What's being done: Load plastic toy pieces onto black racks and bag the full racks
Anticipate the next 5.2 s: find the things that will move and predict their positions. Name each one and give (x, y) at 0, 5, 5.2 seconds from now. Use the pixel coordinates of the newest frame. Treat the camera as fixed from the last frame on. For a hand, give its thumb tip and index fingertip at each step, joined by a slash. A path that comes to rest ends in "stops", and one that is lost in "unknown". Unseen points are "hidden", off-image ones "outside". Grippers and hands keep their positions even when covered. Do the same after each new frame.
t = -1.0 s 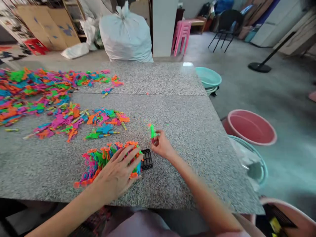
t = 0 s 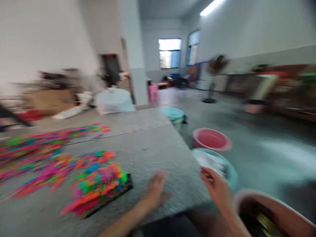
clear plastic bag: hidden (51, 155) (29, 145)
left hand: (168, 194)/(171, 176) (56, 107)/(58, 104) (25, 104)/(14, 79)

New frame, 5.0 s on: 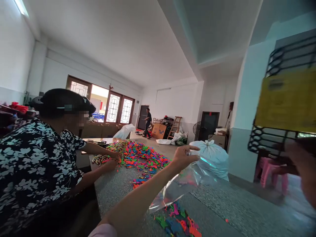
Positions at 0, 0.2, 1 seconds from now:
empty black rack with yellow label: hidden (260, 124) (248, 134)
clear plastic bag: (178, 186) (172, 167) (186, 143)
left hand: (203, 155)/(200, 151) (186, 143)/(189, 129) (209, 133)/(217, 116)

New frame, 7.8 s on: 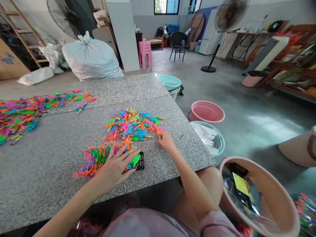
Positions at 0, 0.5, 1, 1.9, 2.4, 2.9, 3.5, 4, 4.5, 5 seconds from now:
pink plastic toy gun: hidden (161, 131) (161, 131) (159, 131) (157, 139) (134, 151) hidden hidden hidden hidden
blue plastic toy gun: (141, 135) (141, 135) (141, 135) (141, 135) (141, 135) (141, 135) (142, 135) (135, 157) (123, 153) (123, 153)
green plastic toy gun: hidden hidden hidden (136, 137) (136, 137) (136, 137) (136, 137) (136, 137) (136, 137) (147, 141)
left hand: (133, 169)/(139, 154) (132, 167)/(139, 155) (132, 166)/(137, 157) (136, 168)/(134, 161) (132, 168)/(133, 163) (130, 167)/(132, 163) (127, 167)/(131, 162) (126, 167)/(131, 162) (131, 166)/(131, 161) (126, 169)/(128, 164)
right hand: (161, 140)/(162, 136) (135, 170)/(136, 166) (133, 170)/(132, 169) (160, 140)/(162, 133) (152, 149)/(154, 147) (134, 154)/(131, 152) (154, 140)/(149, 139) (135, 169)/(134, 167) (140, 153)/(139, 145) (151, 153)/(151, 152)

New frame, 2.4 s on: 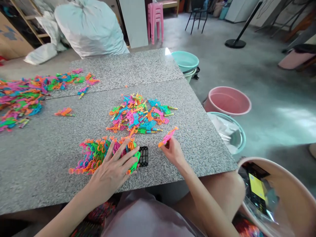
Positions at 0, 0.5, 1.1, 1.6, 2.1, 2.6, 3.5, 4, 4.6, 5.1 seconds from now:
pink plastic toy gun: (168, 137) (139, 149) hidden hidden hidden hidden hidden hidden hidden hidden
blue plastic toy gun: (149, 126) (149, 126) (148, 128) (140, 159) (123, 162) stops
green plastic toy gun: (143, 131) (143, 131) (143, 131) (143, 131) (143, 131) (155, 137) (127, 148) stops
pink and orange toy guns: hidden hidden hidden hidden hidden (140, 134) (142, 134) (147, 160) (154, 154) (141, 160)
left hand: (136, 169)/(138, 162) (135, 167)/(137, 162) (132, 166)/(136, 160) (130, 165)/(136, 160) (135, 166)/(136, 159) (130, 169)/(132, 162) (130, 170)/(134, 161) (128, 171)/(131, 162) (128, 170)/(132, 162) (126, 169)/(131, 163)
right hand: (160, 145)/(162, 142) (139, 148)/(136, 145) (162, 133)/(156, 131) (140, 164)/(140, 161) (146, 147)/(145, 139) (159, 148)/(158, 147) (138, 141)/(139, 134) (147, 150)/(143, 150) (143, 166)/(146, 165) (137, 166)/(137, 164)

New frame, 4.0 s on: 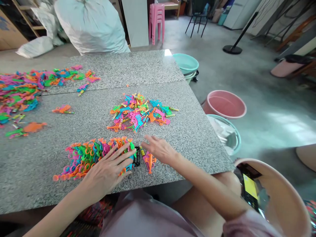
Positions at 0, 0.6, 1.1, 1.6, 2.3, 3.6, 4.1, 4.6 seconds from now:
clear plastic bag: (259, 203) (259, 203) (259, 203) (259, 203) (259, 203) (259, 203) (265, 203) outside
pink and orange toy guns: (149, 160) (157, 154) (143, 159) (133, 162) (129, 169) (129, 169) hidden hidden
blue and green toy guns: hidden (164, 111) (164, 111) (164, 111) (168, 117) (134, 161) hidden hidden
left hand: (132, 170)/(135, 161) (131, 169)/(135, 161) (130, 167)/(134, 162) (136, 170)/(139, 155) (134, 168)/(138, 155) (126, 178)/(135, 172) unknown
right hand: (149, 150)/(145, 150) (145, 166)/(148, 165) (139, 165)/(139, 163) (137, 167)/(134, 162) (169, 129)/(167, 127) (135, 160)/(132, 154) (260, 196)/(265, 186) (280, 208)/(263, 199)

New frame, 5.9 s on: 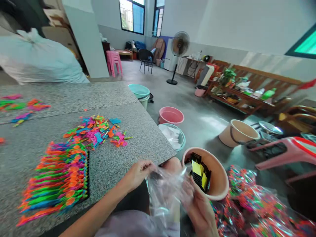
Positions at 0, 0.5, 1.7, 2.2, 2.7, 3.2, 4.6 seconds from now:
black rack loaded with colorful toys: (59, 181) (59, 181) hidden hidden (80, 203) (78, 189) hidden
clear plastic bag: (167, 194) (98, 148) hidden hidden (100, 161) (95, 154) hidden
left hand: (161, 167)/(157, 174) (67, 143)/(65, 158) unknown
right hand: (188, 180)/(184, 182) (128, 138)/(134, 137) unknown

